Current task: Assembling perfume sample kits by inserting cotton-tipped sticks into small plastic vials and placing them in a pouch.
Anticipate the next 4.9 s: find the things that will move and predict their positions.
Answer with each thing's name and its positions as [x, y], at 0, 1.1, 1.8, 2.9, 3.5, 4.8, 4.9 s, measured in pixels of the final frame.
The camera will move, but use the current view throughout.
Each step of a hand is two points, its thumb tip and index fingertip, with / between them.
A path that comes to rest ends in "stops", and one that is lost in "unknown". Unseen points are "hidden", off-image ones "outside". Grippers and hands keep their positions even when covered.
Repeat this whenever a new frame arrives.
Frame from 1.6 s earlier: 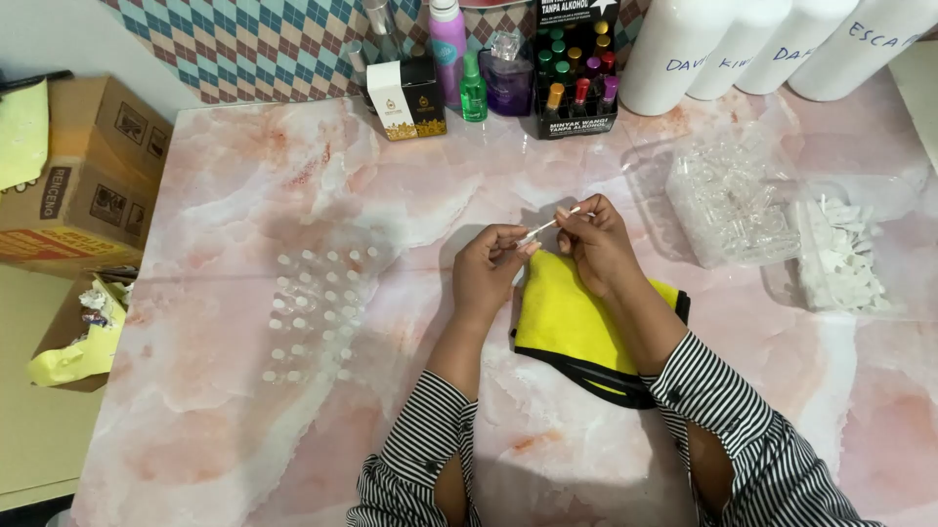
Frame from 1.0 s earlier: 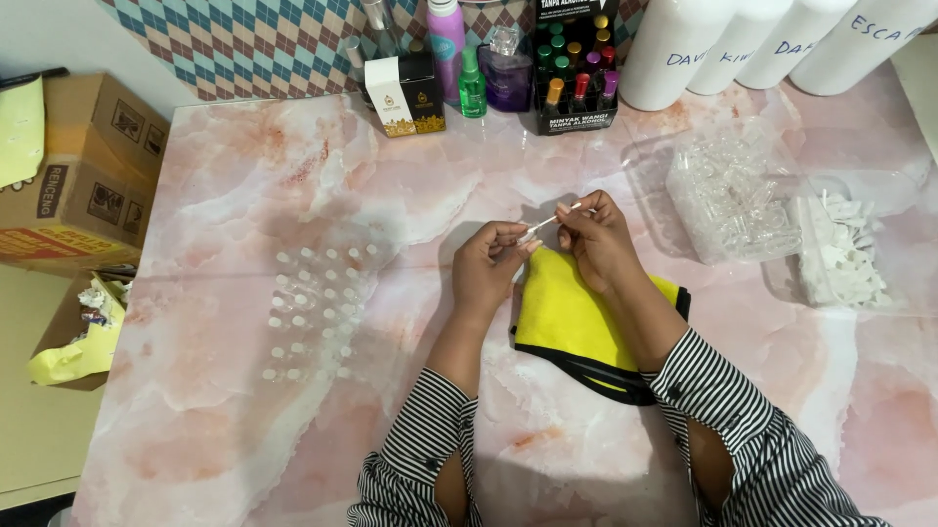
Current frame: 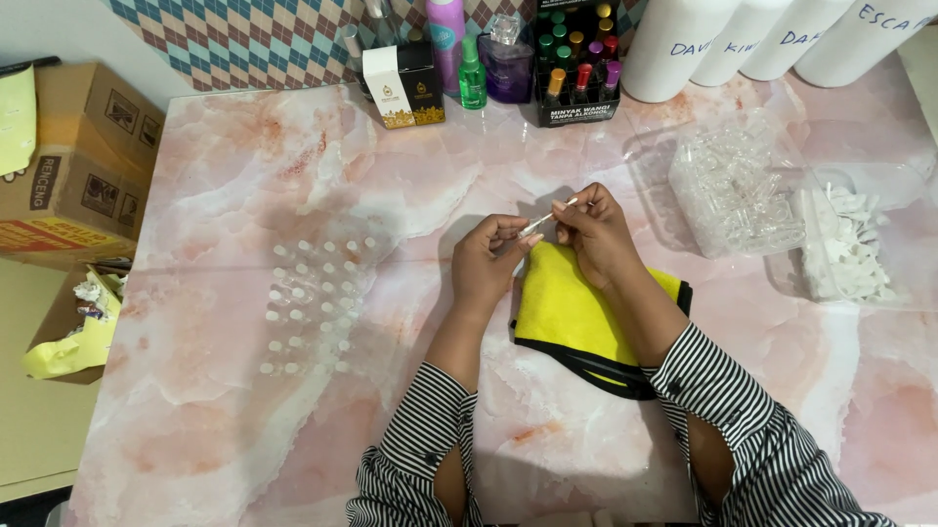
left hand: [540, 238]/[528, 222] [524, 230]/[511, 215] [527, 224]/[512, 210] [522, 232]/[515, 226] [526, 227]/[527, 218] stops
right hand: [555, 203]/[574, 203] [555, 219]/[577, 194] [539, 251]/[544, 240] [525, 249]/[524, 243] [544, 232]/[545, 228] [535, 234]/[539, 227] [533, 236]/[538, 229]

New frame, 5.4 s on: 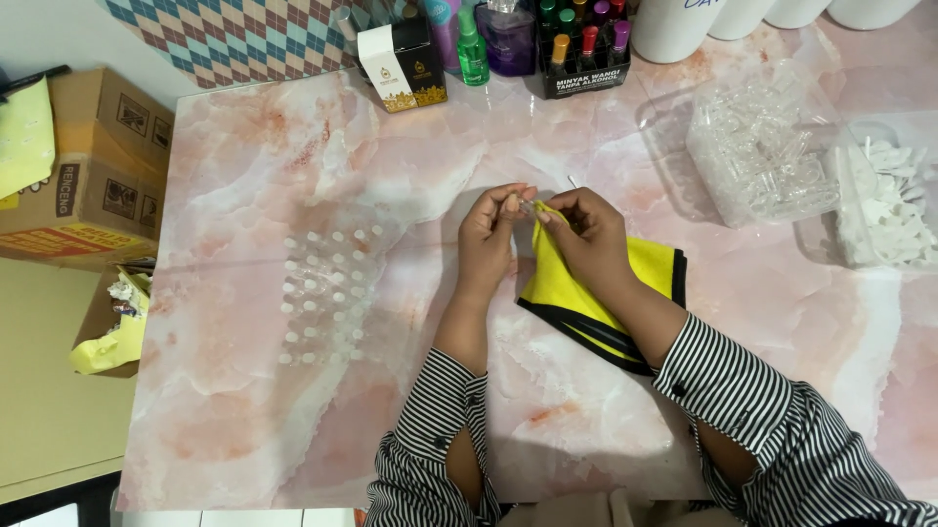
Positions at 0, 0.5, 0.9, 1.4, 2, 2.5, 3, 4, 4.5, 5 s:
white cotton swab: [573, 183] [573, 183] [573, 183] [574, 182] [553, 193] [552, 194] [550, 198] [554, 194] [552, 197] [557, 190]
left hand: [515, 198]/[526, 185] [523, 199]/[520, 187] [540, 207]/[525, 200] [544, 214]/[530, 202] [536, 211]/[530, 189] [521, 197]/[527, 197] [515, 194]/[525, 196] [531, 199]/[530, 192] [538, 211]/[529, 191] [538, 210]/[528, 190]
right hand: [542, 215]/[547, 208] [584, 208]/[579, 187] [593, 214]/[586, 200] [573, 186]/[603, 158] [560, 191]/[578, 183] [559, 191]/[575, 183] [557, 193]/[573, 185] [558, 185]/[577, 182] [559, 190]/[578, 187] [564, 180]/[584, 176]

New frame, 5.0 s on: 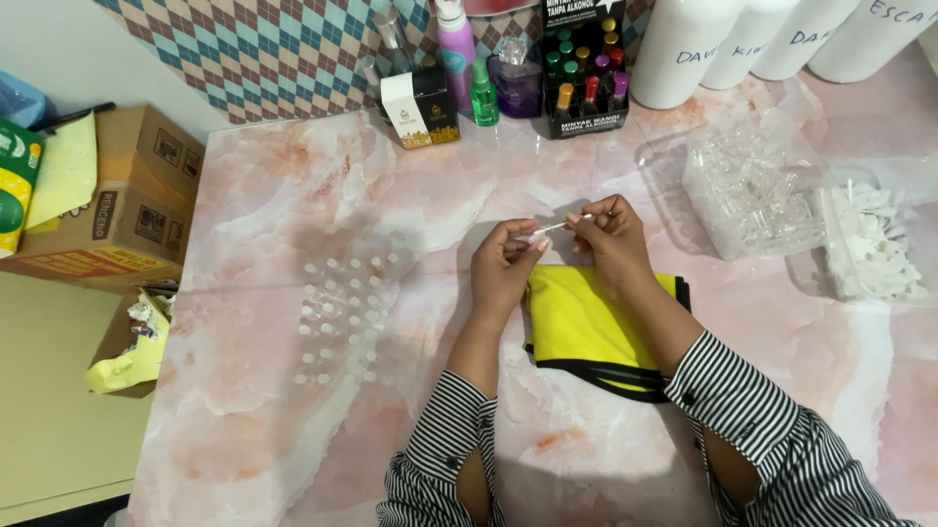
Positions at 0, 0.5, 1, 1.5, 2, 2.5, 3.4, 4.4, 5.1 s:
white cotton swab: [563, 224] [559, 228] [557, 229] [558, 225] [561, 223] [585, 213] hidden [585, 253] [580, 233]
left hand: [545, 243]/[536, 224] [556, 253]/[541, 230] [558, 253]/[546, 229] [537, 235]/[541, 220] [538, 233]/[540, 220] [532, 236]/[523, 213] [517, 228]/[528, 216] [521, 226]/[531, 223] [538, 230]/[536, 223]
right hand: [569, 215]/[588, 212] [567, 216]/[585, 215] [563, 218]/[576, 212] [565, 217]/[576, 210] [565, 217]/[576, 209] [596, 206]/[612, 203] [550, 252]/[555, 242] [516, 288]/[527, 282] [571, 269]/[565, 242]

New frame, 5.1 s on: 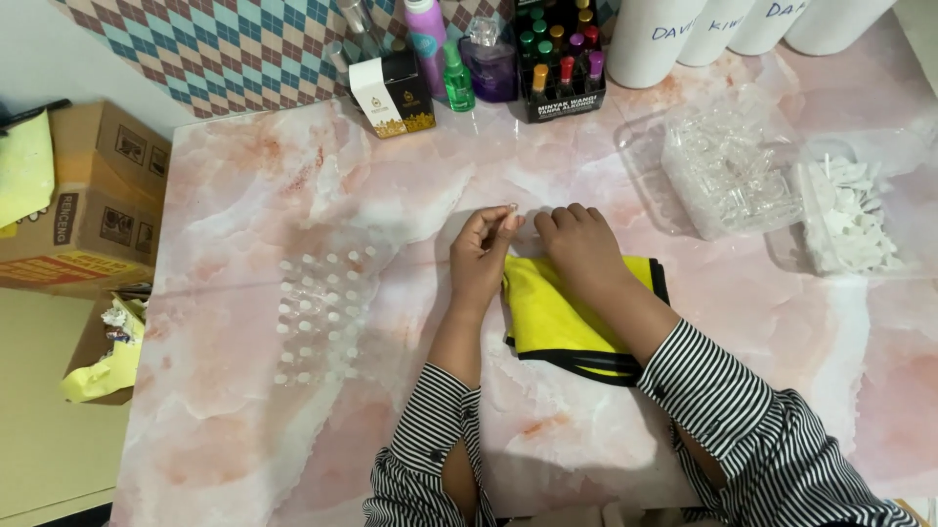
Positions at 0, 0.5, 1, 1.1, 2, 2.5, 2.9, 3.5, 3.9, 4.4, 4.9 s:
small clear vial: [513, 214] [518, 224] [519, 231] [518, 232] [525, 228] [524, 221] [521, 222] [519, 225] [521, 229] [523, 220] [518, 230]
white cotton swab: [559, 218] [554, 203] [555, 203] [554, 204] [545, 210] [542, 209] [537, 212] [542, 212] [539, 219] [556, 204] [543, 217]
left hand: [515, 216]/[514, 209] [534, 233]/[516, 214] [539, 239]/[520, 217] [539, 238]/[521, 218] [541, 237]/[523, 219] [529, 223]/[521, 213] [531, 228]/[519, 214] [533, 232]/[514, 211] [535, 233]/[515, 212] [524, 221]/[519, 215] [513, 218]/[520, 216]
right hand: [553, 254]/[547, 226] [560, 203]/[580, 190] [558, 200]/[587, 182] [556, 201]/[585, 182] [546, 210]/[573, 194] [545, 204]/[564, 195] [542, 207]/[560, 199] [550, 206]/[571, 200] [550, 212]/[566, 202] [567, 193]/[589, 189] [549, 208]/[569, 203]

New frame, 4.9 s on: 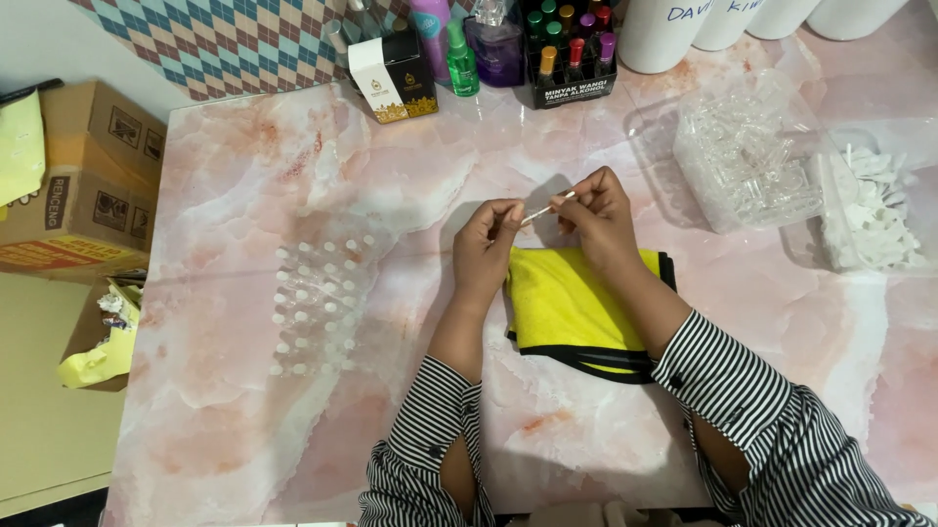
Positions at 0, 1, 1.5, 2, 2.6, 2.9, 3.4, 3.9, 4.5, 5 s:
left hand: [517, 208]/[524, 206] [521, 208]/[523, 199] [535, 223]/[514, 198] [526, 210]/[514, 199] [508, 201]/[514, 207] [526, 211]/[521, 207] [538, 221]/[518, 202] [515, 207]/[522, 202] [538, 224]/[520, 201] [539, 231]/[527, 205]
right hand: [555, 198]/[575, 193] [562, 188]/[584, 187] [553, 200]/[574, 195] [554, 202]/[573, 198] [571, 185]/[595, 184] [550, 199]/[573, 197] [564, 191]/[588, 188] [555, 200]/[576, 194] [554, 200]/[575, 195] [548, 207]/[567, 201]

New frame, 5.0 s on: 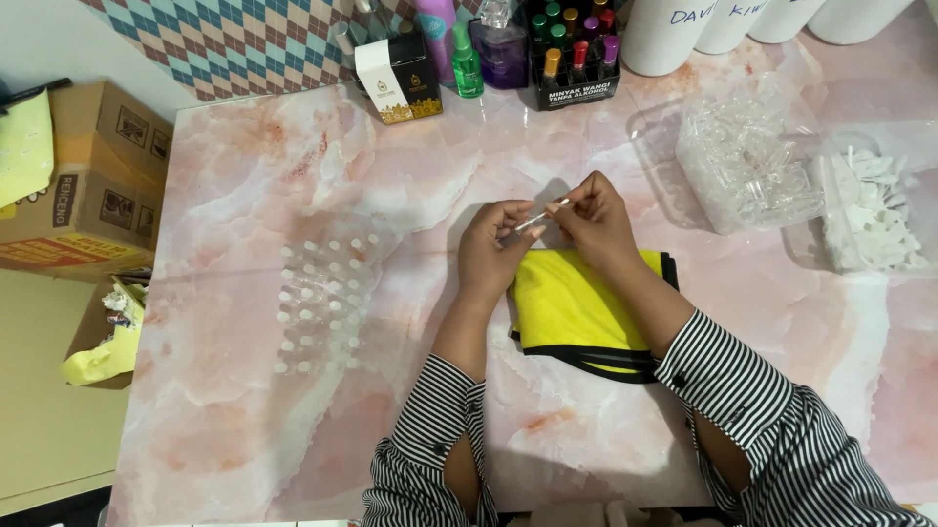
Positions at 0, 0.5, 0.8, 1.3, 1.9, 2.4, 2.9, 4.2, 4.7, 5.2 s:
small clear vial: [525, 225] [529, 223] [527, 222] [530, 225] [522, 220] [532, 218] [531, 220] [630, 254] [572, 277] [669, 235]
white cotton swab: [544, 214] [550, 209] [560, 208] [552, 213] [551, 206] [552, 204] [544, 212] [641, 238] hidden hidden
left hand: [541, 231]/[530, 206] [528, 215]/[541, 203] [517, 211]/[533, 202] [543, 228]/[533, 207] [514, 207]/[527, 205] [535, 215]/[529, 202] [540, 229]/[540, 207] [620, 268]/[632, 243] [576, 284]/[580, 265] [667, 246]/[677, 219]
right hand: [550, 208]/[570, 202] [554, 201]/[574, 196] [567, 194]/[585, 189] [557, 202]/[573, 197] [563, 194]/[581, 189] [557, 195]/[576, 189] [541, 207]/[550, 199] [641, 249]/[645, 229] [587, 270]/[591, 256] [672, 223]/[678, 208]

